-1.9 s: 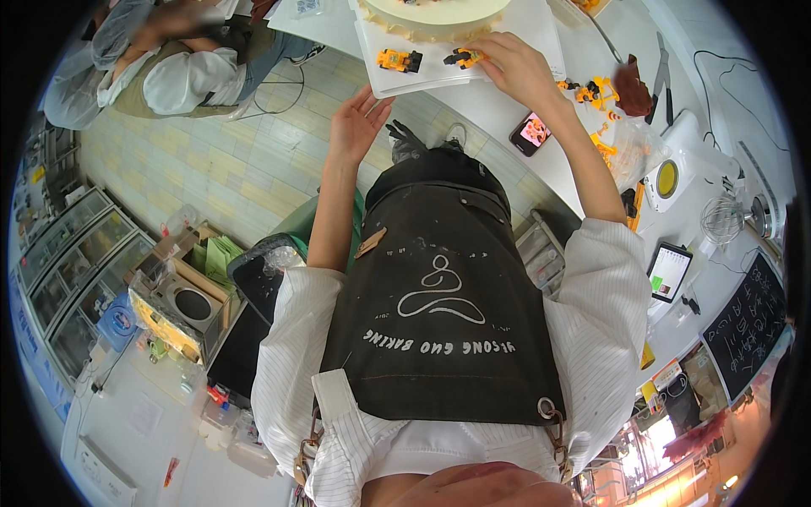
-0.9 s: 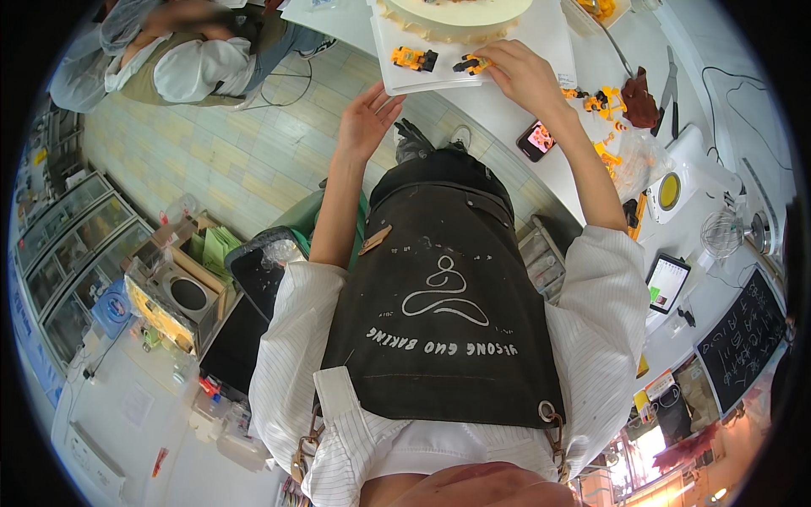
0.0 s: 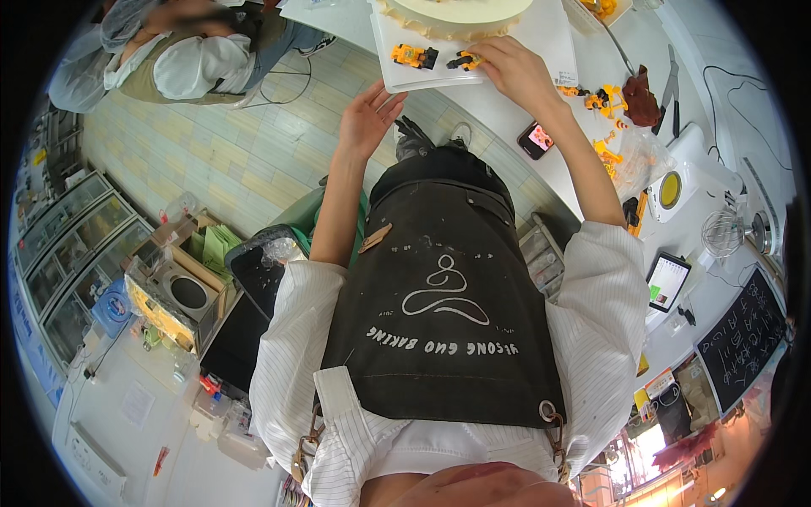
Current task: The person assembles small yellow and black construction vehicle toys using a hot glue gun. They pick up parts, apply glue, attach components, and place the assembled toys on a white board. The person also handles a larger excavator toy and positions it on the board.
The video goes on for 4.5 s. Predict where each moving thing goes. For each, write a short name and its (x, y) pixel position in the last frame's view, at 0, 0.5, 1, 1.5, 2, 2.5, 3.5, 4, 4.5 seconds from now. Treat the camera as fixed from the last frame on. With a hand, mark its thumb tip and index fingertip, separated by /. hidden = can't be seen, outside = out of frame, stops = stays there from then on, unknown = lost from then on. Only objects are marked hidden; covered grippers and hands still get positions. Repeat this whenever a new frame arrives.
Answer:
left hand: (369, 90)/(388, 81) (370, 89)/(391, 81) (374, 88)/(396, 80) (373, 88)/(395, 81) (374, 87)/(395, 81) (374, 87)/(396, 81) (381, 93)/(397, 86) (379, 94)/(394, 85) (405, 132)/(408, 121)
right hand: (483, 63)/(472, 48) (482, 63)/(471, 49) (485, 61)/(470, 50) (490, 62)/(470, 50) (486, 62)/(474, 49) (457, 62)/(462, 49) (516, 160)/(517, 157) (483, 82)/(497, 80) (478, 112)/(477, 110)

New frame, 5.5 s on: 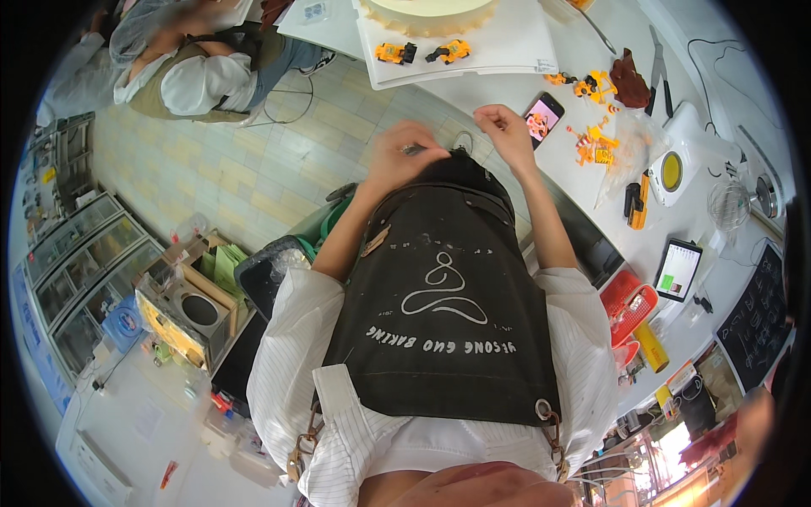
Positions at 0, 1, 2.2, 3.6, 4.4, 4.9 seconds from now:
left hand: (441, 151)/(437, 145) (403, 95)/(394, 54) (395, 56)/(376, 58) (391, 55)/(376, 58) (460, 110)/(436, 74) (458, 110)/(440, 69)
right hand: (477, 117)/(475, 113) (468, 83)/(455, 51) (473, 85)/(460, 51) (476, 84)/(460, 51) (472, 85)/(458, 51) (468, 87)/(458, 50)

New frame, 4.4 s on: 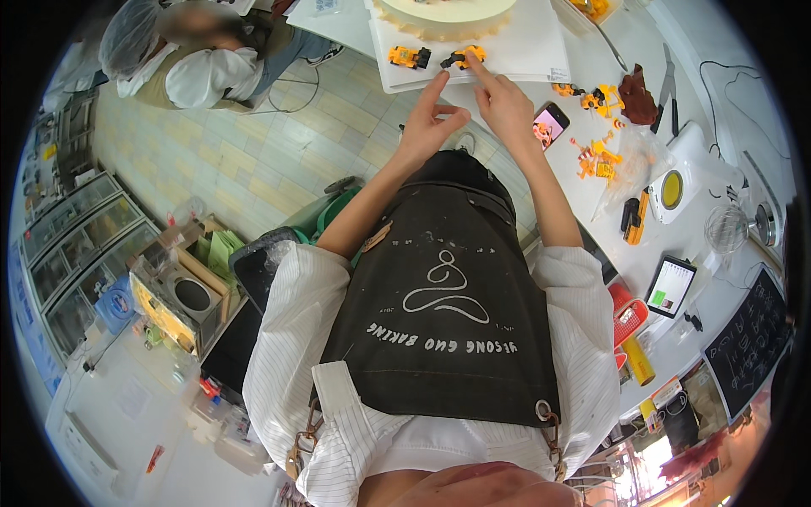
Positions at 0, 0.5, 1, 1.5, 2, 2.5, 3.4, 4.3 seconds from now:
square white board with cake: (463, 28) (463, 28) (463, 28) (463, 28) (463, 28) (463, 28) (452, 14) (450, 5)
left hand: (465, 116)/(444, 77) (464, 116)/(448, 73) (458, 117)/(444, 76) (411, 94)/(396, 53) (412, 97)/(402, 54) (389, 101)/(369, 76) (357, 80)/(358, 66) (332, 64)/(349, 54)
right hand: (480, 91)/(469, 56) (475, 93)/(468, 55) (472, 94)/(466, 54) (473, 91)/(466, 54) (473, 91)/(466, 53) (488, 101)/(492, 77) (499, 148)/(500, 138) (450, 256)/(458, 255)

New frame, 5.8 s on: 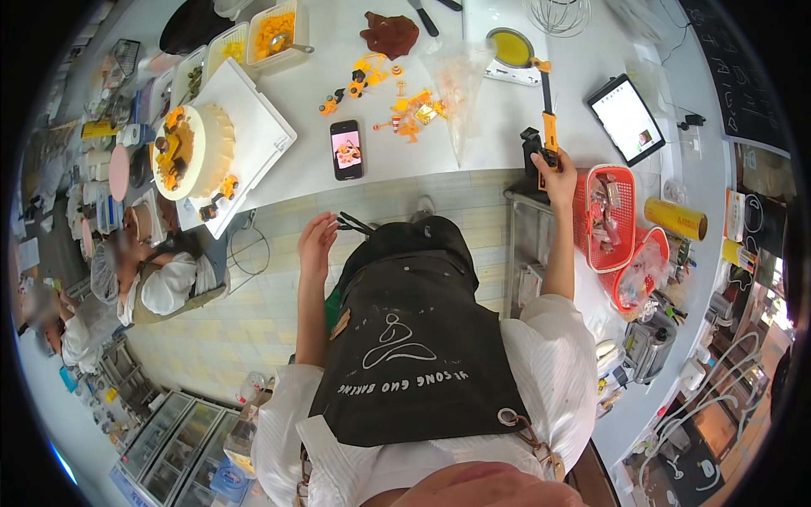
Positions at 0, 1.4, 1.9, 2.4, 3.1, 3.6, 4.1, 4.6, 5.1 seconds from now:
large yellow and black toy crane with long boom: (542, 150) (328, 176) (283, 114) (256, 174) (239, 201) (218, 209) (217, 212) (218, 193) (193, 218)
left hand: (323, 223)/(327, 215) (278, 246)/(280, 232) (232, 252)/(234, 243) (254, 166)/(246, 140) (188, 170)/(185, 148) (170, 195)/(164, 166) (188, 205)/(169, 151) (244, 234)/(218, 176) (242, 231)/(209, 184)
right hand: (534, 156)/(547, 147) (379, 186)/(379, 149) (328, 125)/(321, 84) (296, 200)/(274, 130) (264, 224)/(256, 147) (252, 229)/(249, 147) (247, 236)/(245, 157) (247, 223)/(243, 157) (250, 186)/(256, 164)

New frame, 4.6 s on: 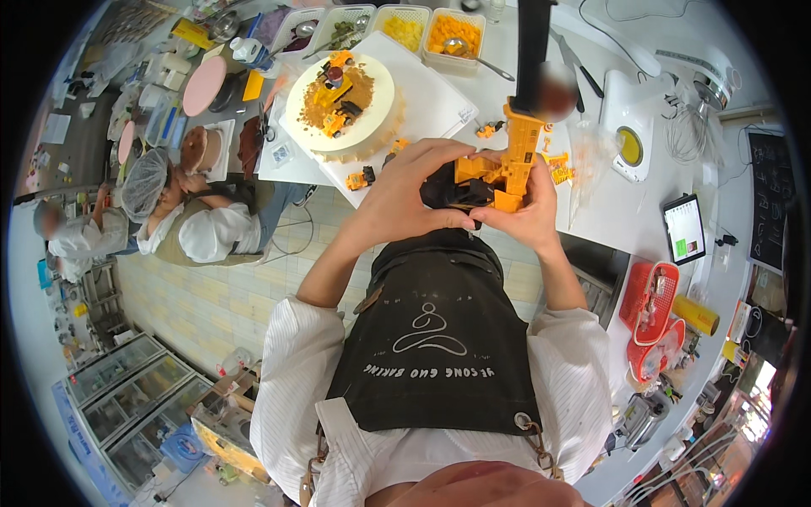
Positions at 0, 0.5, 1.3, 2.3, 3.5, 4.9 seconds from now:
large yellow and black toy crane with long boom: (497, 175) (482, 183) (468, 184) (451, 196) (452, 210) (476, 195)
left hand: (469, 224)/(472, 153) (465, 219)/(463, 156) (466, 222)/(418, 132) (452, 230)/(417, 165) (454, 239)/(425, 182) (461, 234)/(436, 173)
right hand: (472, 214)/(498, 151) (511, 185)/(509, 166) (521, 182)/(507, 162) (497, 200)/(499, 179) (482, 213)/(484, 182) (471, 226)/(483, 169)

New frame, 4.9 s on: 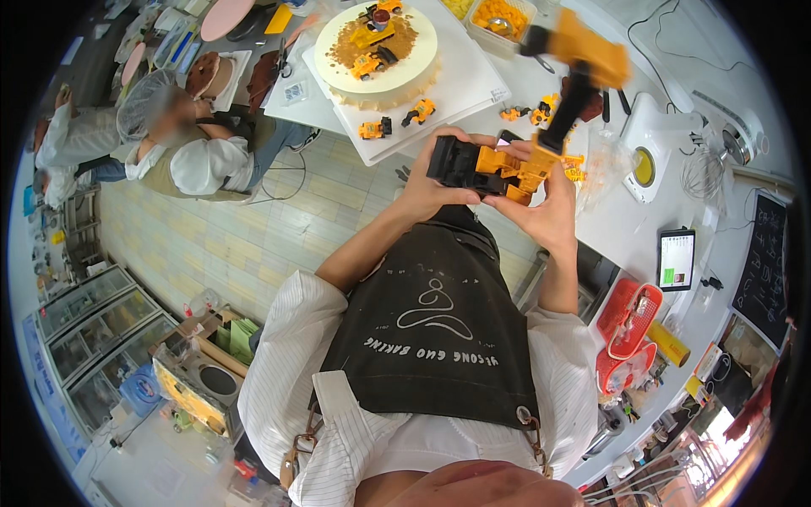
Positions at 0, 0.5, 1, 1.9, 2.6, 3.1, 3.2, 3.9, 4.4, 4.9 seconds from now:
large yellow and black toy crane with long boom: (503, 170) (511, 167) (542, 123) (493, 92) (480, 93) (475, 90) stops
left hand: (480, 205)/(467, 137) (469, 195)/(462, 135) (338, 160)/(345, 156) (306, 131)/(331, 122) stops
right hand: (490, 199)/(516, 146) (496, 193)/(526, 146) (527, 140)/(556, 114) (486, 110)/(509, 83) (474, 109)/(498, 85) (470, 106)/(493, 82) stops

